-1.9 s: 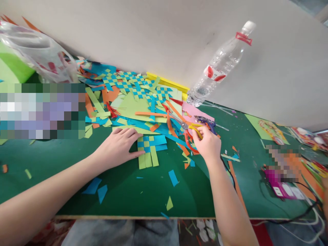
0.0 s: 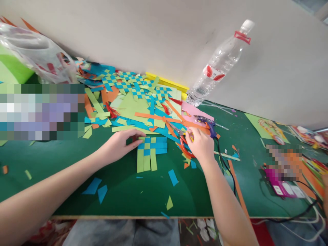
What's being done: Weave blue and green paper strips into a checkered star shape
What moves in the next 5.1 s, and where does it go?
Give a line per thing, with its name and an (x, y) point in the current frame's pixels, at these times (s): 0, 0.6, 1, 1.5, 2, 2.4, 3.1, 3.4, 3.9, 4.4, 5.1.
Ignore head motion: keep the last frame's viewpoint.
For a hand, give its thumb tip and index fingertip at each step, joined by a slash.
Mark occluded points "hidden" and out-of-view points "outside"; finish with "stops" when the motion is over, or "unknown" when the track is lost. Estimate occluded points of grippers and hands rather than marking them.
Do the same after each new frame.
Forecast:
blue and green woven paper piece: (149, 150) (145, 152) (145, 156) (148, 156) (148, 155) (147, 156) (145, 157) (146, 158) (146, 160) (146, 158) (145, 157)
left hand: (143, 141)/(144, 136) (142, 139)/(145, 137) (143, 142)/(147, 141) (147, 145)/(149, 142) (151, 142)/(152, 140) (150, 143)/(151, 143) (150, 142)/(150, 143) (148, 144)/(148, 147) (148, 146)/(147, 148) (148, 148)/(150, 142) (148, 145)/(148, 141)
right hand: (189, 133)/(189, 129) (156, 137)/(154, 132) (156, 141)/(155, 144) (157, 142)/(156, 145) (158, 141)/(158, 145) (157, 142)/(156, 145) (154, 145)/(154, 148) (154, 146)/(153, 148) (152, 146)/(153, 149) (154, 145)/(154, 148) (154, 144)/(151, 144)

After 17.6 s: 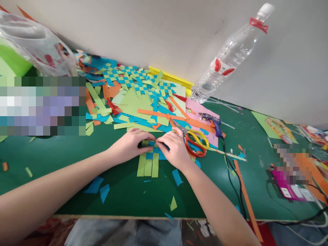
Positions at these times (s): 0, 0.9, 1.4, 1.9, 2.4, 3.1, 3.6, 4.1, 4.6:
left hand: (153, 148)/(154, 141) (152, 143)/(152, 143) (153, 144)/(153, 145) (152, 144)/(152, 145) (151, 145)/(153, 144) (152, 144)/(154, 143) (152, 145)/(153, 143) (152, 144)/(154, 143) (151, 142)/(153, 140)

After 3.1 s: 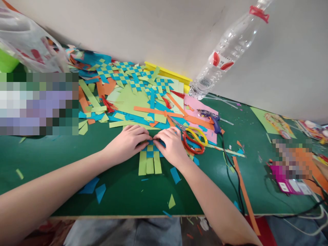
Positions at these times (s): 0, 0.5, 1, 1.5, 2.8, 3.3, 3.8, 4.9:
right hand: (155, 140)/(155, 141) (155, 140)/(154, 142) (158, 140)/(156, 144) (158, 141)/(157, 144) (158, 140)/(156, 143) (157, 141)/(157, 143) (158, 141)/(157, 143) (154, 148)/(155, 144)

